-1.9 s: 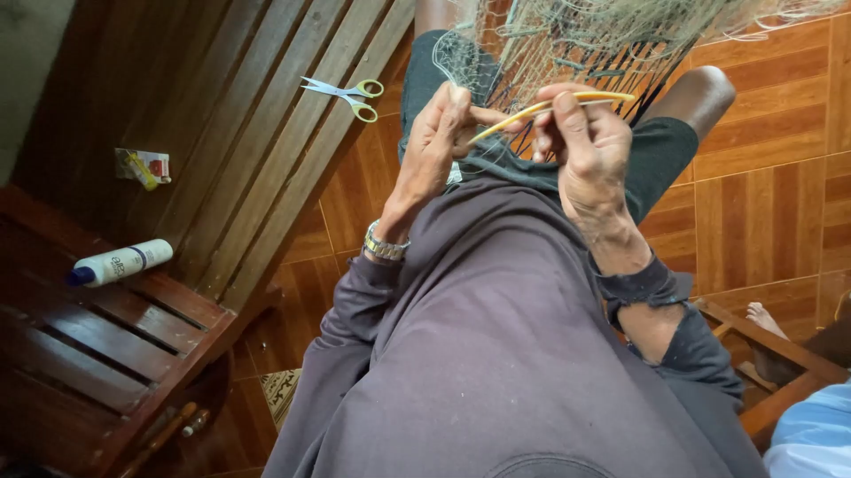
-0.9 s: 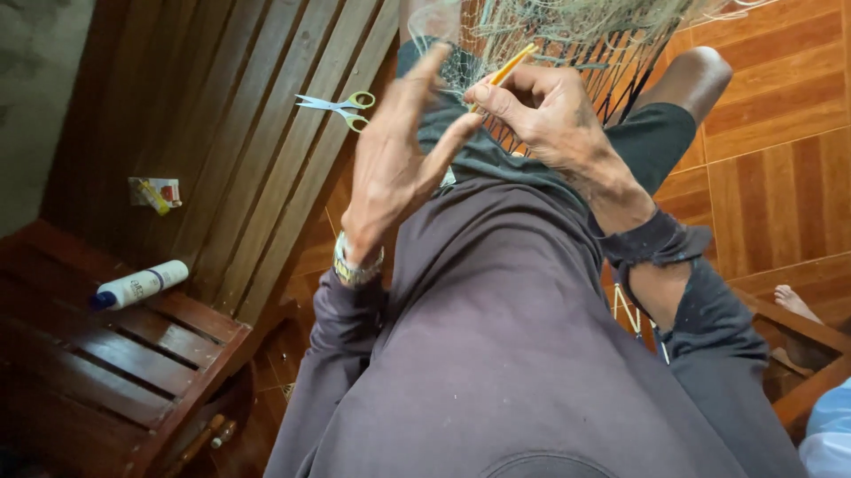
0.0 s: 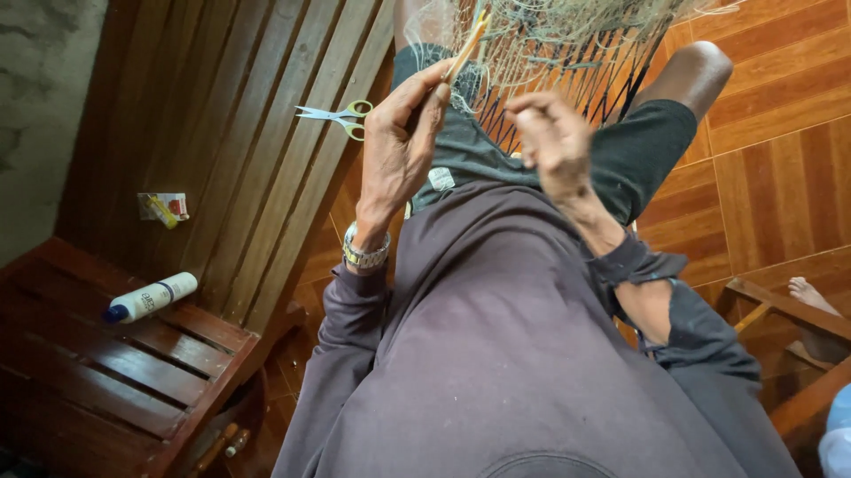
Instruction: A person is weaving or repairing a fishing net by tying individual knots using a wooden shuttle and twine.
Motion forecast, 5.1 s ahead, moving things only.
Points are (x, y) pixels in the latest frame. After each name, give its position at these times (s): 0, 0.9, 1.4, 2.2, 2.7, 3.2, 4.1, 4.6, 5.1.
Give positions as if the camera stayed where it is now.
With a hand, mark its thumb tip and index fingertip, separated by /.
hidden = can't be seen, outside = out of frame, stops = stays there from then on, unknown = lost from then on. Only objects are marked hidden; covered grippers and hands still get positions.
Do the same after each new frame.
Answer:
yellow wooden netting shuttle: (459, 64) (447, 134) (410, 150) (355, 108) (336, 128) (358, 138) (345, 119) (334, 120) (350, 129)
pale fishing net with twine: (558, 27) (548, 33) (547, 29) outside outside (575, 0) (570, 12) (557, 20) (554, 26)
left hand: (446, 91)/(455, 59) (434, 154)/(436, 105) (445, 156)/(445, 128) (376, 93)/(384, 127) (360, 107)/(394, 111) (383, 123)/(416, 121) (390, 103)/(395, 105) (377, 100)/(383, 103) (394, 112)/(397, 115)
right hand: (528, 114)/(513, 109) (536, 137)/(510, 139) (478, 156)/(464, 159) (557, 115)/(547, 115) (577, 120)/(565, 121) (478, 148)/(474, 147) (524, 139)/(512, 142) (517, 138)/(504, 138) (538, 131)/(548, 123)

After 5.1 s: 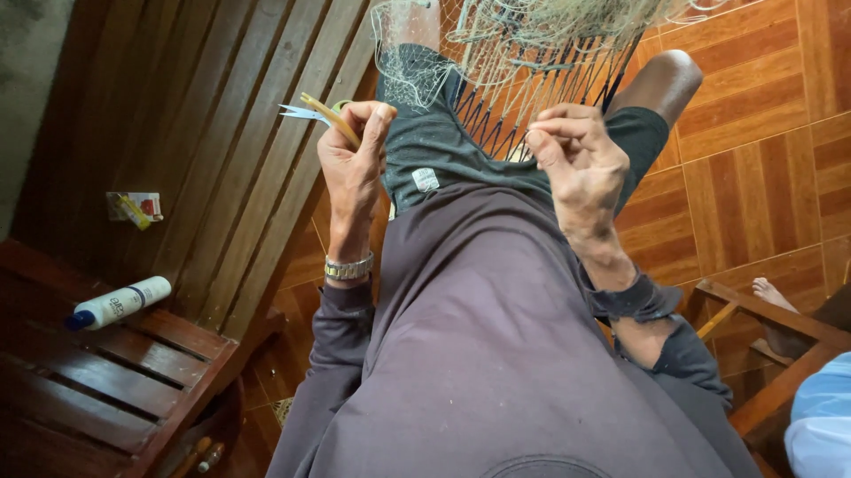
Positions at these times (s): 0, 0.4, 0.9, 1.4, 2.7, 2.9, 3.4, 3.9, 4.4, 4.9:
yellow wooden netting shuttle: (342, 126) (345, 132) (346, 128) (352, 135) (376, 185) (365, 222) (393, 180) (396, 196) (423, 208) (427, 219)
pale fishing net with twine: (545, 29) (544, 29) (539, 32) (543, 34) (527, 43) (524, 42) (524, 43) stops
left hand: (387, 110)/(390, 113) (386, 110)/(387, 115) (385, 105)/(388, 108) (389, 114)/(396, 102) (399, 156)/(400, 180) (400, 165)/(393, 204) (431, 148)/(413, 133) (446, 175)/(452, 172) (470, 184)/(476, 175) (451, 181)/(458, 175)
right hand: (529, 132)/(539, 123) (524, 137)/(531, 135) (533, 142)/(535, 144) (505, 170)/(508, 167) (482, 168)/(479, 168) (487, 161)/(483, 162) (488, 164)/(486, 163) (491, 159)/(489, 159) (477, 184)/(472, 188) (466, 173)/(465, 175)

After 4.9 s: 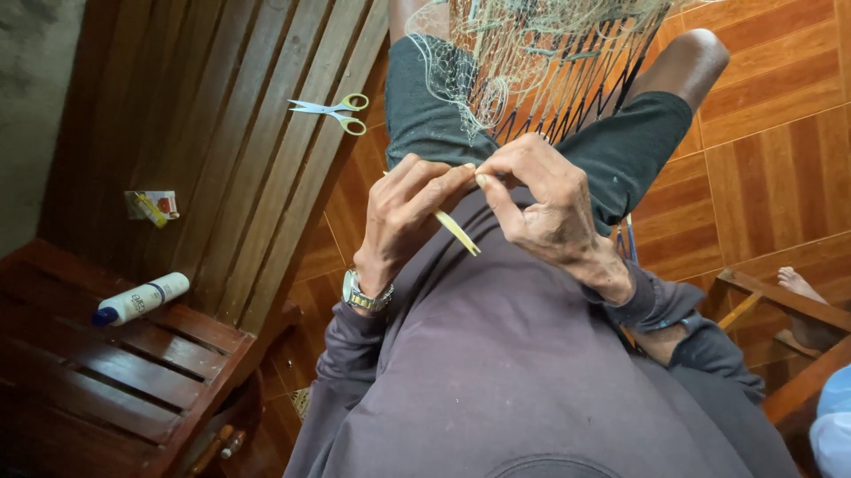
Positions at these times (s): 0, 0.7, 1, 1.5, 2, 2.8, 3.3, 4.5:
yellow wooden netting shuttle: (441, 216) (422, 214) (442, 217) (425, 192) (427, 201) (433, 209) (427, 207) (445, 215)
right hand: (481, 168)/(480, 171) (480, 158)/(477, 168) (470, 162)/(473, 164) (481, 172)/(473, 161) (480, 169)/(461, 156) (495, 165)/(482, 166) (475, 166)/(468, 165) (476, 178)/(478, 180)

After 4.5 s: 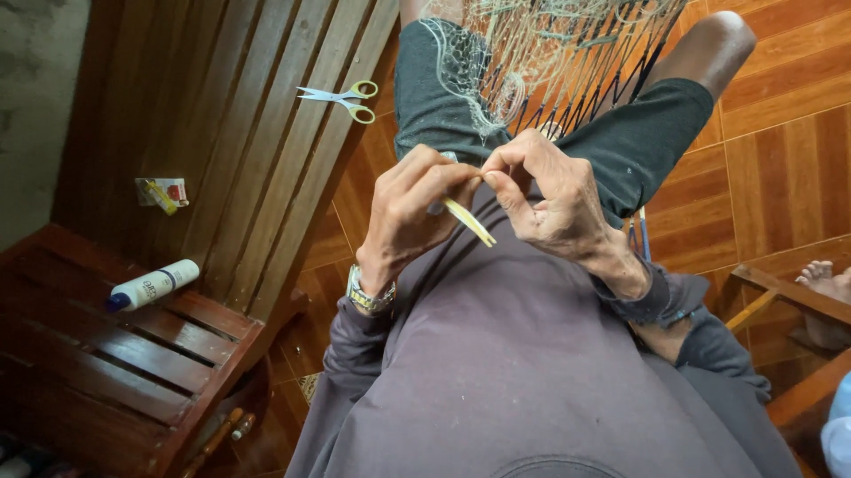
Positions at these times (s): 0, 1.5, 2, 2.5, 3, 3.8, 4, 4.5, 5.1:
yellow wooden netting shuttle: (455, 208) (430, 183) (432, 198) (412, 175) (433, 180) (435, 193) (430, 194) (441, 207) (422, 211)
left hand: (476, 175)/(477, 176) (481, 176)/(484, 184) (474, 177)/(480, 183) (470, 173)/(469, 186) (478, 174)/(479, 180) (485, 183)/(490, 189) (479, 182)/(485, 188) (477, 182)/(480, 184) (463, 184)/(472, 190)
right hand: (488, 171)/(490, 173) (497, 167)/(484, 148) (487, 161)/(475, 158) (490, 177)/(476, 161) (488, 168)/(465, 159) (496, 174)/(501, 173) (506, 164)/(506, 162) (481, 177)/(483, 172) (494, 176)/(481, 161)

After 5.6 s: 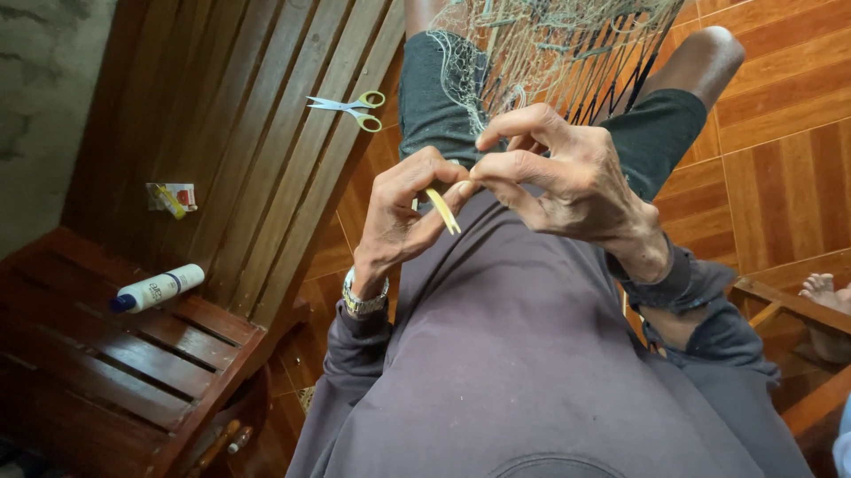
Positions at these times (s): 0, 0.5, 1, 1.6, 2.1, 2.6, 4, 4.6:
yellow wooden netting shuttle: (437, 202) (422, 202) (425, 193) (458, 209) (439, 201) (453, 202) (441, 197) (445, 199)
left hand: (473, 180)/(474, 187) (460, 176)/(463, 185) (465, 174)/(469, 186) (480, 178)/(483, 180) (473, 175)/(482, 183) (483, 177)/(488, 179) (460, 168)/(461, 145) (467, 178)/(479, 169)
right hand: (484, 168)/(472, 175) (466, 162)/(455, 164) (477, 170)/(467, 175) (484, 169)/(487, 171) (508, 175)/(501, 164) (489, 178)/(490, 175) (491, 146)/(489, 146) (490, 136)/(490, 136)

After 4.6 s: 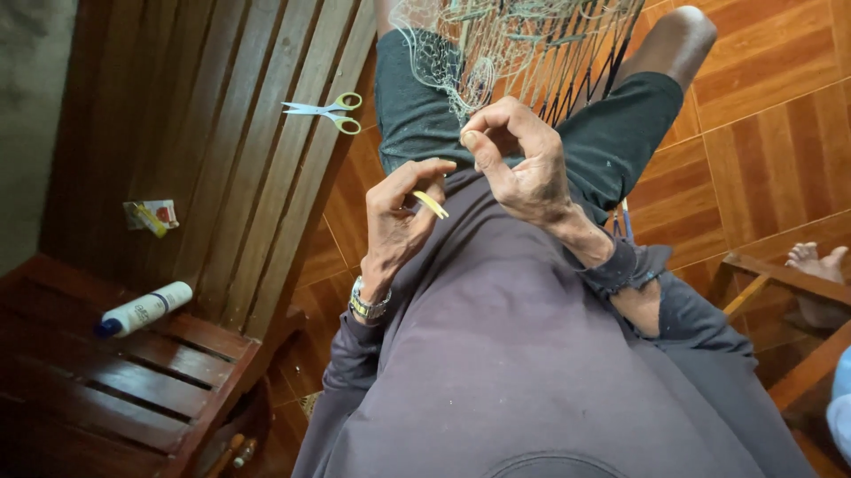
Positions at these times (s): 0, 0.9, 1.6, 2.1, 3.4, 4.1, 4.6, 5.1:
yellow wooden netting shuttle: (425, 199) (429, 199) (425, 203) (417, 208) (305, 180) (317, 173) (351, 201) (341, 206)
scissors with yellow-green handles: (326, 112) (326, 112) (326, 112) (326, 112) (323, 119) (411, 185) (443, 180) (424, 160)
pale fishing net with twine: (512, 29) (508, 29) (510, 30) (509, 31) outside outside (483, 26) (471, 37)
left hand: (446, 176)/(457, 167) (441, 177)/(454, 171) (446, 182)/(459, 175) (437, 188)/(451, 183) (324, 147)/(337, 159) (377, 140)/(376, 126) (395, 155)/(395, 147) (386, 158)/(386, 146)
right hand: (466, 132)/(466, 132) (476, 131)/(470, 126) (464, 128)/(464, 129) (459, 134)/(461, 135) (345, 135)/(339, 117) (446, 202)/(430, 173) (492, 203)/(495, 152) (469, 176)/(470, 135)

